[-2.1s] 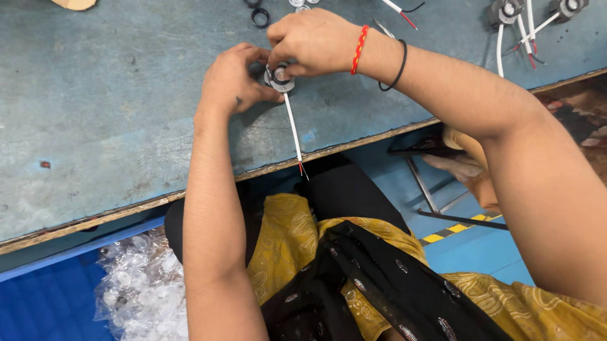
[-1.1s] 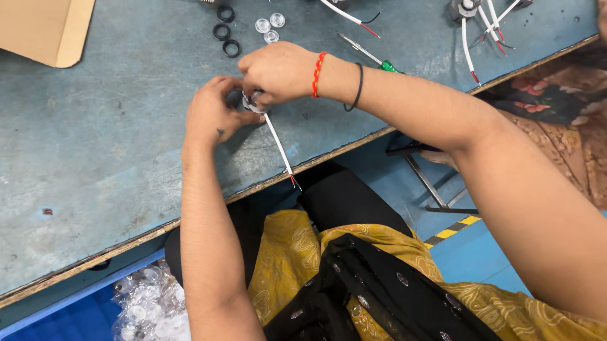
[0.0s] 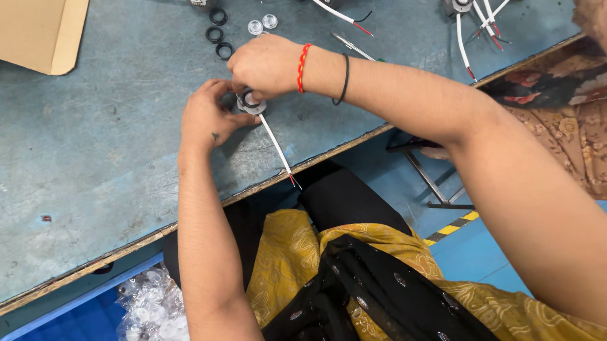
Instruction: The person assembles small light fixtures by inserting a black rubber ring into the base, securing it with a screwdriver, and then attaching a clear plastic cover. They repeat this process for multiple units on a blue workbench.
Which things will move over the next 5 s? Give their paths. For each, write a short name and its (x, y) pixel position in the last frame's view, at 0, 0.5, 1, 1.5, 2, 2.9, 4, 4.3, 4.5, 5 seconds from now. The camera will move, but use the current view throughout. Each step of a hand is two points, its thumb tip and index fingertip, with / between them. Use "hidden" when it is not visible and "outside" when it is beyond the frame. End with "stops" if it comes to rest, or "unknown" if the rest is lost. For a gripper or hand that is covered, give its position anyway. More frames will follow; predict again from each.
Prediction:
grey light fixture base with white cable: (249, 100) (249, 105) (244, 104) (238, 102) (249, 103) (247, 98) (177, 60) (132, 29) (148, 44) (166, 41)
green-handled screwdriver: (368, 57) (368, 57) (368, 57) (368, 57) (368, 57) (368, 57) (256, 87) (249, 83) (245, 88) (240, 95)
left hand: (256, 124)/(239, 92) (254, 126)/(235, 95) (254, 122)/(234, 93) (253, 120)/(234, 90) (261, 122)/(242, 93) (258, 117)/(243, 84) (128, 43)/(168, 37) (69, 11)/(123, 7) (71, 21)/(138, 8) (97, 13)/(152, 8)
right hand: (255, 102)/(245, 91) (254, 104)/(246, 96) (247, 103)/(245, 98) (244, 95)/(243, 85) (254, 105)/(246, 95) (255, 97)/(253, 92) (265, 103)/(253, 81) (255, 105)/(250, 81) (249, 111)/(242, 92) (249, 110)/(244, 91)

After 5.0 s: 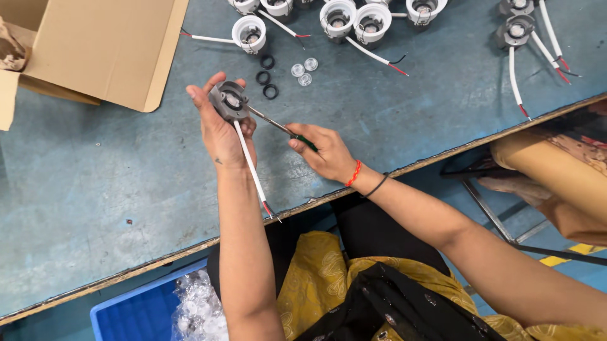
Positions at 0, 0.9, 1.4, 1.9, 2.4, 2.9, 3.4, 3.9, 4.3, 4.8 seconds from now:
grey light fixture base with white cable: (230, 100) (251, 93) (252, 93) (262, 86) (268, 91) (213, 108) (234, 107) (243, 111) (250, 117) (305, 109)
green-handled screwdriver: (286, 131) (291, 131) (294, 131) (300, 122) (301, 124) (294, 130) (286, 131) (282, 133) (288, 138) (403, 105)
left hand: (187, 92)/(223, 77) (231, 84)/(244, 77) (233, 81)/(246, 72) (252, 87)/(258, 76) (252, 87)/(260, 76) (169, 105)/(208, 88) (191, 91)/(233, 86) (207, 81)/(243, 85) (222, 88)/(251, 95) (312, 106)/(309, 94)
right hand: (292, 143)/(289, 128) (294, 147)/(289, 135) (297, 142)/(289, 134) (301, 140)/(292, 132) (303, 141)/(291, 132) (301, 143)/(294, 127) (292, 143)/(286, 127) (292, 145)/(284, 129) (296, 147)/(286, 132) (402, 118)/(412, 97)

